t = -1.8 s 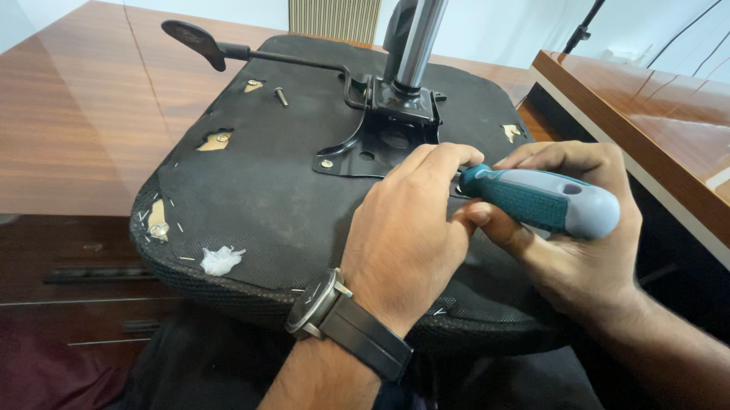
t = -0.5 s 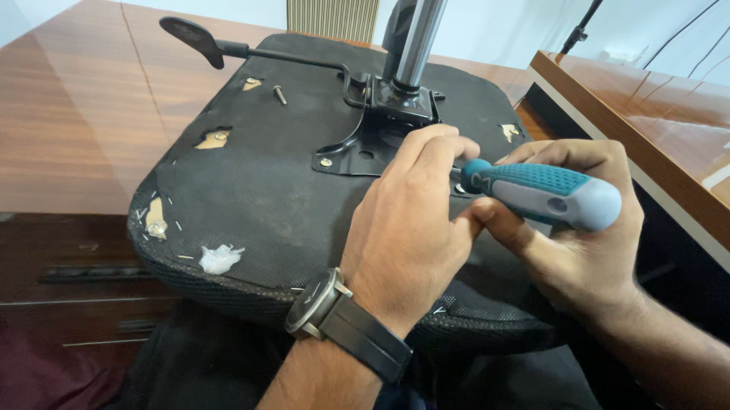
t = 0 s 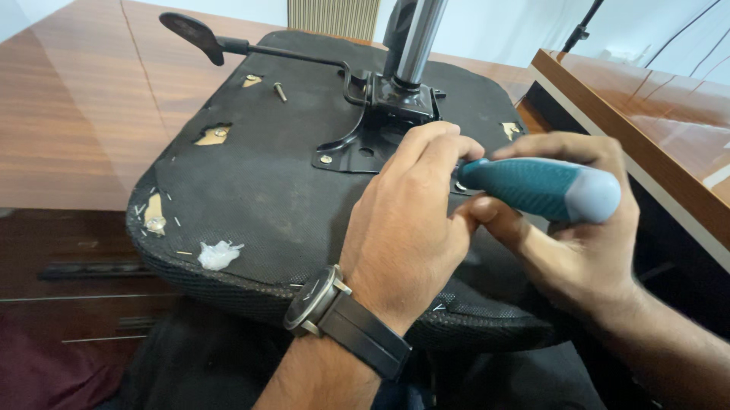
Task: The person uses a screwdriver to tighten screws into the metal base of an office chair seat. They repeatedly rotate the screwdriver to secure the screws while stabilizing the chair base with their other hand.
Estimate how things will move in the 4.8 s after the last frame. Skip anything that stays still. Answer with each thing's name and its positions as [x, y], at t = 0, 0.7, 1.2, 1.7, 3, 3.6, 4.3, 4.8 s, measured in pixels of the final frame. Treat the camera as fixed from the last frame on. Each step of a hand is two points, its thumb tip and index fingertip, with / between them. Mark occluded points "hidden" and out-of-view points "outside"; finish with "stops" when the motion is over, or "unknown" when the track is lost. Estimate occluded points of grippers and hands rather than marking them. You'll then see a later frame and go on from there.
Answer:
left hand: [478, 202]/[473, 149] [471, 204]/[479, 144] [473, 208]/[478, 137] [466, 205]/[470, 141] [463, 203]/[464, 144] [468, 196]/[466, 162] [462, 202]/[464, 155] [471, 203]/[475, 154]
right hand: [482, 213]/[531, 146] [486, 211]/[521, 154] [478, 211]/[514, 154] [476, 211]/[504, 160] [470, 217]/[509, 159] [474, 216]/[498, 163] stops

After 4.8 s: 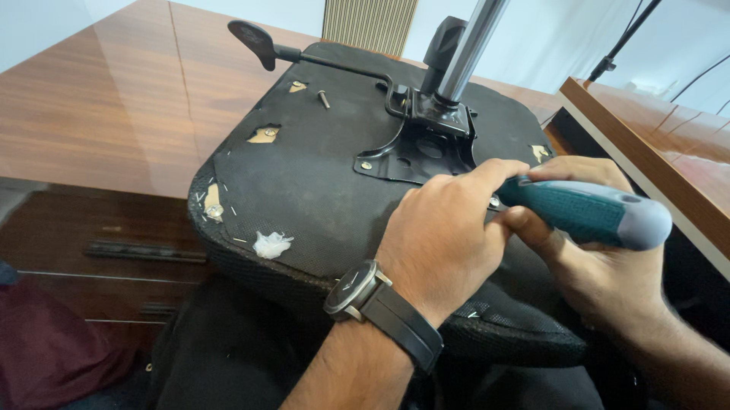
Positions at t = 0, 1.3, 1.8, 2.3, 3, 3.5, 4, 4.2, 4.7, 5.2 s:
teal and grey screwdriver: [570, 210] [571, 217] [559, 211] [559, 219] [574, 239] [573, 242] [572, 236] [570, 232] stops
left hand: [515, 214]/[521, 169] [506, 217]/[531, 163] [518, 210]/[525, 160] [520, 219]/[537, 158] [513, 226]/[514, 204] [517, 229]/[510, 199] [515, 223]/[512, 203] [515, 223]/[511, 201] [522, 214]/[515, 195] [528, 213]/[518, 201]
right hand: [509, 226]/[537, 179] [514, 230]/[558, 179] [518, 235]/[549, 180] [517, 237]/[569, 182] [511, 247]/[534, 195] [515, 255]/[529, 199] [513, 251]/[532, 191] [513, 249]/[533, 191] [521, 257]/[534, 195] [523, 250]/[534, 195]

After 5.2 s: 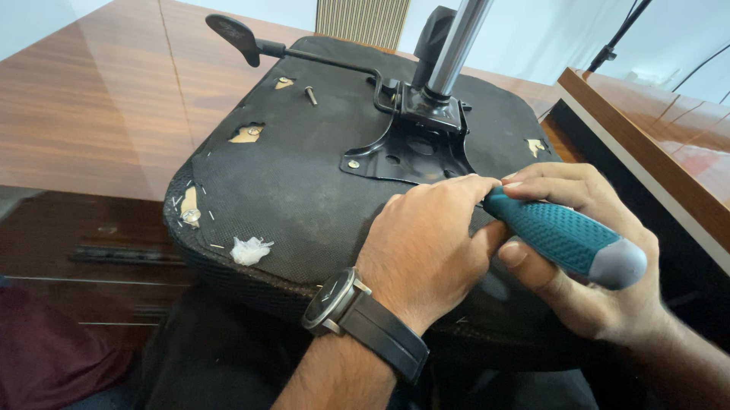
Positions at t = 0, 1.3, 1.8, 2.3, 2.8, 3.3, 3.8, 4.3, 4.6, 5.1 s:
teal and grey screwdriver: [554, 232] [551, 228] [548, 217] [544, 211] [542, 214] [544, 217] [548, 219] [549, 220] stops
left hand: [511, 216]/[503, 202] [503, 220]/[500, 192] [500, 223]/[496, 190] [497, 224]/[491, 200] [496, 226]/[493, 192] [497, 229]/[492, 190] [496, 230]/[494, 188] [494, 232]/[494, 188] [492, 230]/[494, 186] [485, 236]/[492, 189]
right hand: [507, 255]/[519, 197] [503, 251]/[526, 188] [504, 240]/[528, 182] [499, 236]/[536, 172] [497, 239]/[529, 174] [499, 237]/[526, 177] [501, 241]/[522, 180] [498, 242]/[517, 187] stops

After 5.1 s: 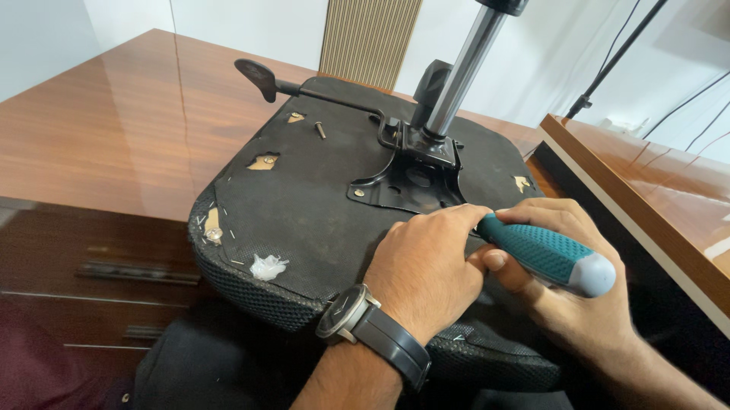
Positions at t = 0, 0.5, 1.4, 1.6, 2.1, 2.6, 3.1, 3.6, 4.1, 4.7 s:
left hand: [482, 259]/[487, 218] [484, 258]/[487, 221] [481, 255]/[488, 219] [483, 258]/[488, 222] [485, 258]/[487, 222] [481, 258]/[488, 221] [480, 257]/[488, 217] [479, 259]/[486, 221] [489, 247]/[487, 210] [468, 249]/[486, 213]
right hand: [495, 264]/[509, 220] [496, 267]/[509, 221] [496, 266]/[513, 215] [495, 266]/[510, 215] [493, 268]/[509, 218] [496, 266]/[509, 219] [495, 270]/[509, 220] [494, 266]/[508, 222] [493, 270]/[502, 216] [480, 267]/[493, 222]

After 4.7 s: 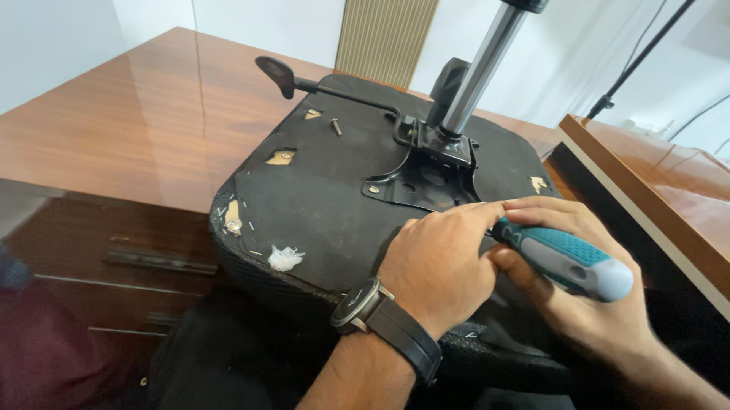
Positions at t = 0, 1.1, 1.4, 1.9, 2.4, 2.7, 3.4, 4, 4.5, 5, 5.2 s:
teal and grey screwdriver: [554, 255] [561, 251] [561, 252] [578, 251] [565, 260] [570, 246] [570, 243] [569, 232] [566, 246] [570, 237] [563, 209]
left hand: [486, 247]/[505, 211] [511, 235]/[504, 232] [509, 241]/[502, 234] [512, 246]/[512, 217] [509, 241]/[504, 225] [509, 232]/[509, 220] [513, 232]/[510, 213] [512, 238]/[508, 197] [513, 243]/[506, 202] [512, 240]/[509, 189] [508, 225]/[499, 171]
right hand: [498, 265]/[512, 220] [514, 268]/[524, 222] [517, 267]/[531, 223] [519, 258]/[535, 218] [513, 274]/[522, 224] [523, 260]/[529, 213] [520, 255]/[535, 213] [528, 252]/[531, 212] [522, 261]/[532, 224] [517, 246]/[531, 218] [523, 238]/[526, 200]

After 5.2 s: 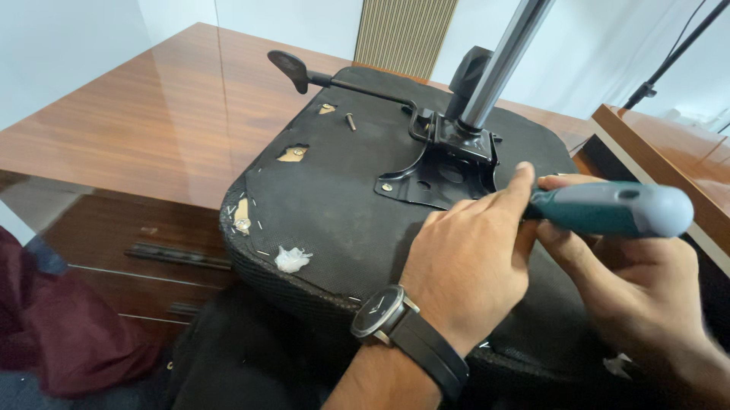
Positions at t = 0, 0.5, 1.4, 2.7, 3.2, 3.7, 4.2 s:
teal and grey screwdriver: [598, 207] [605, 223] [603, 217] [574, 172] [509, 147] [509, 172] [512, 167]
left hand: [535, 226]/[524, 167] [540, 242]/[536, 204] [533, 228]/[524, 184] [516, 210]/[511, 162] [494, 185]/[496, 146] [528, 202]/[481, 184] [525, 199]/[503, 154]
right hand: [551, 239]/[555, 197] [536, 236]/[554, 220] [549, 238]/[560, 200] [531, 211]/[528, 169] [503, 206]/[486, 182] [499, 208]/[497, 197] [495, 210]/[495, 202]

